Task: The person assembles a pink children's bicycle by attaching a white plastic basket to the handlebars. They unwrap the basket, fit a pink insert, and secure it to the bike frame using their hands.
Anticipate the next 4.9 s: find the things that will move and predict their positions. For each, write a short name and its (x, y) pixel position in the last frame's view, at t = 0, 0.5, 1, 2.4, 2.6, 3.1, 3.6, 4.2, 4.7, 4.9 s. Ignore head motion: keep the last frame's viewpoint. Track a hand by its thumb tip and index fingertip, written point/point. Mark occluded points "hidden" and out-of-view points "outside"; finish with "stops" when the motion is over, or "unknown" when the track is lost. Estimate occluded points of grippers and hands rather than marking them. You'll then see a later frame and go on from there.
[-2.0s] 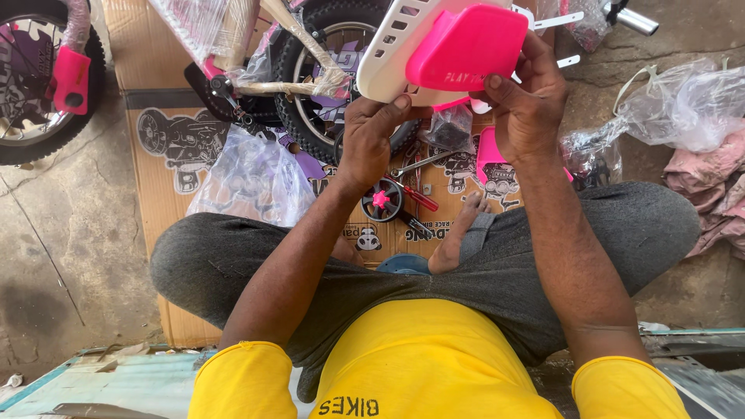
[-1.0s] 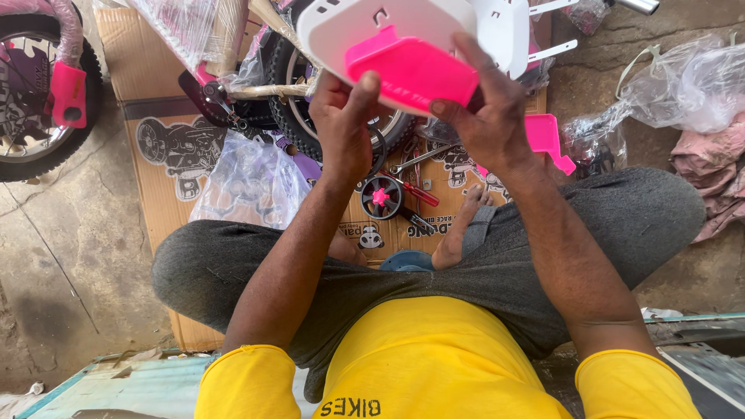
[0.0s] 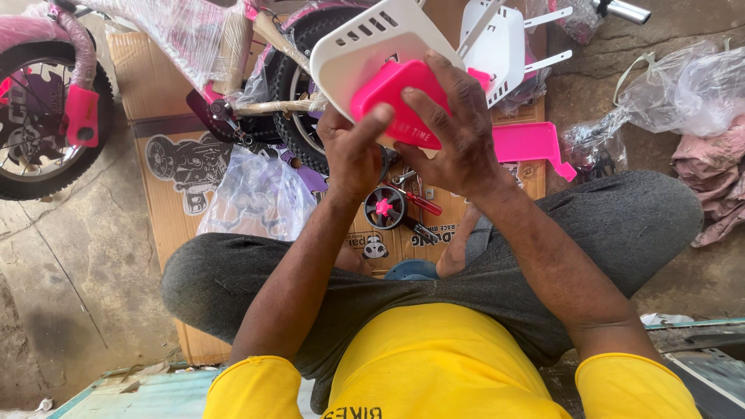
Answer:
white plastic basket panel: (387, 63) (392, 65) (393, 72) (407, 77) (412, 83) (416, 85) (390, 88) (405, 92) (426, 88) (419, 84)
pink PLAY TIME insert: (402, 102) (418, 104) (418, 111) (431, 98) (435, 102) (430, 108) (405, 107) (422, 108) (442, 107) (434, 107)
left hand: (377, 109)/(373, 79) (361, 104)/(374, 93) (398, 135)/(386, 92) (355, 98)/(411, 82) (366, 103)/(414, 86) (400, 118)/(410, 101) (413, 107)/(384, 81) (371, 107)/(399, 99) (409, 124)/(405, 109) (401, 120)/(402, 101)
right hand: (395, 141)/(410, 92) (416, 139)/(431, 87) (403, 144)/(427, 102) (407, 137)/(439, 70) (411, 125)/(443, 68) (397, 137)/(437, 77) (391, 132)/(412, 78) (401, 134)/(442, 65) (421, 120)/(453, 69) (410, 119)/(449, 65)

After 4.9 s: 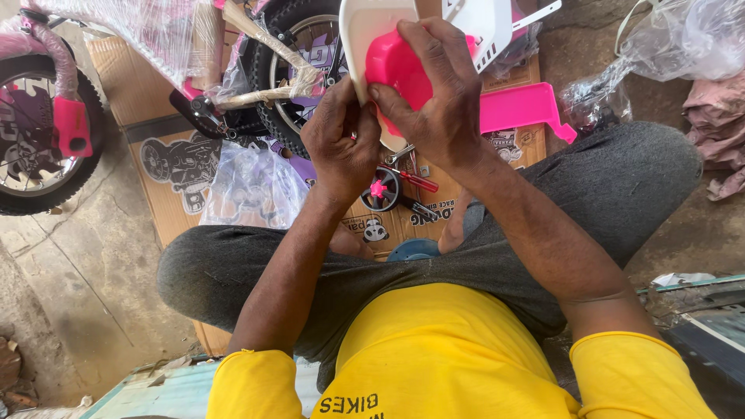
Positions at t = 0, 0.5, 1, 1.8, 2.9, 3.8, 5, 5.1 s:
white plastic basket panel: (380, 54) (372, 57) (378, 72) (373, 66) (418, 71) (417, 89) (377, 60) (374, 59)
pink PLAY TIME insert: (399, 77) (391, 80) (403, 94) (394, 93) (411, 119) (406, 123) (340, 73) (339, 72)
left hand: (367, 95)/(364, 75) (373, 119)/(344, 64) (385, 112)/(373, 65) (377, 104)/(358, 58) (411, 117)/(392, 75) (409, 110)/(390, 91) (291, 65)/(305, 51) (299, 69)/(306, 51)
right hand: (377, 93)/(408, 29) (370, 101)/(394, 29) (393, 88)/(401, 26) (381, 105)/(391, 38) (403, 121)/(430, 27) (397, 97)/(422, 15) (403, 107)/(435, 33) (402, 105)/(434, 34)

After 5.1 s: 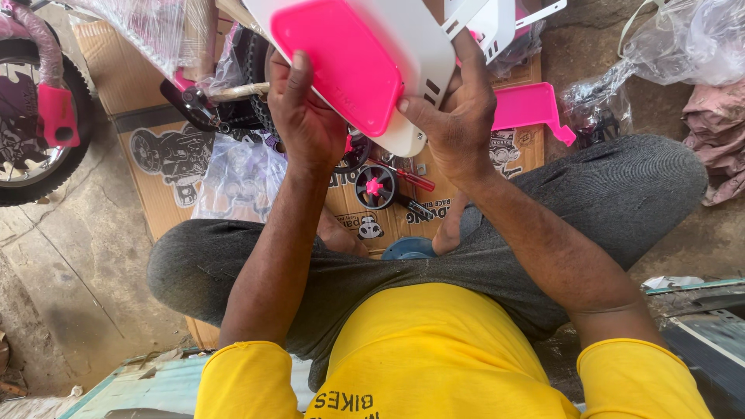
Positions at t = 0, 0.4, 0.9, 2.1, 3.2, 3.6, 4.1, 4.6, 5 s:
white plastic basket panel: (375, 51) (365, 46) (336, 38) (305, 23) (269, 4) (269, 6) (316, 32) (336, 32) (334, 42)
pink PLAY TIME insert: (338, 64) (333, 55) (320, 44) (305, 35) (279, 14) (274, 12) (314, 25) (336, 25) (329, 35)
left hand: (296, 60)/(303, 41) (334, 69)/(311, 48) (337, 68)/(302, 62) (330, 69)/(312, 51) (293, 67)/(313, 27) (299, 66)/(307, 27) (349, 70)/(331, 46) (339, 78)/(329, 43) (340, 46)/(330, 40)
right hand: (403, 101)/(438, 27) (397, 86)/(428, 41) (397, 67)/(415, 36) (364, 83)/(416, 25) (353, 32)/(360, 25) (354, 18)/(373, 2) (373, 48)/(387, 10) (366, 62)/(397, 5) (360, 59)/(390, 12)

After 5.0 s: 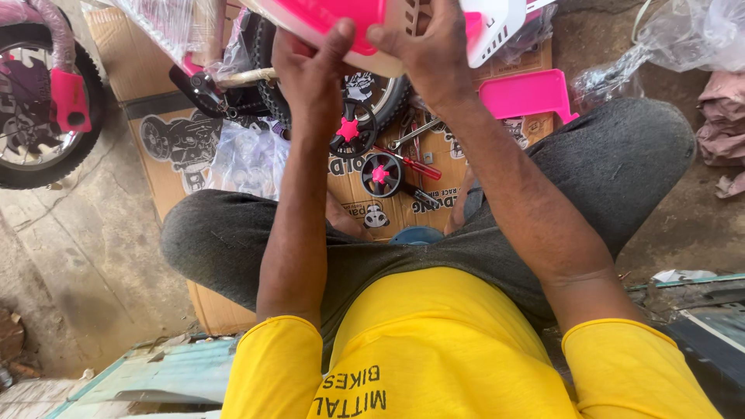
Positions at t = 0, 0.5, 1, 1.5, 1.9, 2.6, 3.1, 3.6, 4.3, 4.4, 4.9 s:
white plastic basket panel: (340, 21) (362, 29) (379, 37) (381, 45) (381, 43) (361, 35) (353, 106) (375, 111) (411, 93) (411, 92) (407, 101)
pink PLAY TIME insert: (335, 14) (362, 19) hidden hidden hidden hidden (371, 67) (382, 66) hidden hidden hidden
left hand: (346, 24)/(336, 20) (336, 27)/(344, 21) (433, 70)/(392, 12) (438, 86)/(400, 5) (438, 80)/(406, 2) (372, 39)/(345, 9) (366, 77)/(364, 57) (377, 77)/(380, 64) (379, 60)/(396, 70) (375, 58)/(397, 68) (368, 60)/(385, 85)
right hand: (366, 38)/outside (390, 30)/outside (440, 1)/outside (426, 31)/(402, 29) (430, 28)/(404, 26) (427, 28)/(406, 11) (387, 85)/(369, 53) (398, 85)/(389, 64) (411, 49)/(413, 20) (410, 55)/(411, 22) (399, 68)/(398, 32)

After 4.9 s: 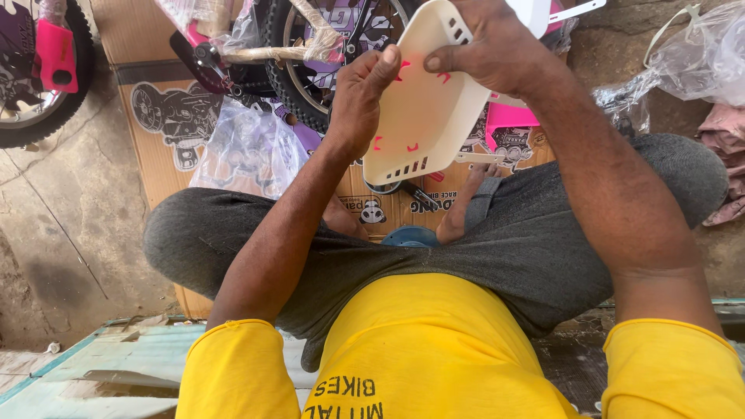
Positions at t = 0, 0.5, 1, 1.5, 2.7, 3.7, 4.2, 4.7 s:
white plastic basket panel: (426, 102) (424, 83) (428, 31) (428, 24) (376, 43) (407, 32) (398, 42) (392, 42)
pink PLAY TIME insert: hidden hidden hidden outside (403, 59) (425, 47) (422, 56) (417, 54)
left hand: (392, 54)/(404, 82) (381, 35)/(387, 39) (325, 14)/(352, 31) (367, 35)/(369, 13) (333, 43)/(353, 35) (384, 72)/(379, 58) (391, 69)/(385, 50) (393, 66)/(394, 51)
right hand: (424, 67)/(425, 28) (433, 40)/(439, 7) outside (485, 9)/outside (394, 104)/(398, 41) (410, 62)/outside (407, 49)/outside (402, 48)/outside

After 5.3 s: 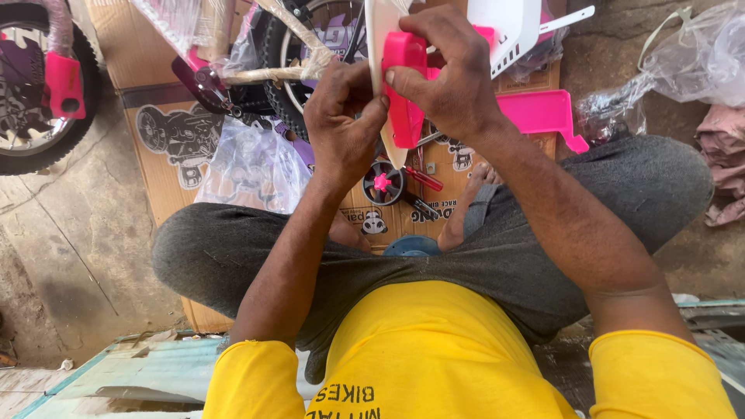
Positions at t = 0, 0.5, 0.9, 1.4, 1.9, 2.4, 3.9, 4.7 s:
white plastic basket panel: (385, 68) (383, 64) (378, 57) (411, 75) (418, 74) (396, 53) (417, 64) (408, 69)
pink PLAY TIME insert: (405, 84) (396, 89) (387, 74) (395, 115) (409, 103) (379, 83) (406, 100) (390, 98)
left hand: (386, 92)/(381, 72) (372, 80)/(376, 56) (392, 96)/(364, 48) (394, 104)/(375, 52) (391, 76)/(365, 40) (378, 65)/(339, 30) (370, 67)/(362, 77) (396, 75)/(368, 53)
right hand: (395, 73)/(404, 22) (383, 87)/(402, 32) (399, 73)/(402, 26) (402, 100)/outside (391, 57)/outside (397, 103)/outside (401, 82)/outside (408, 75)/outside

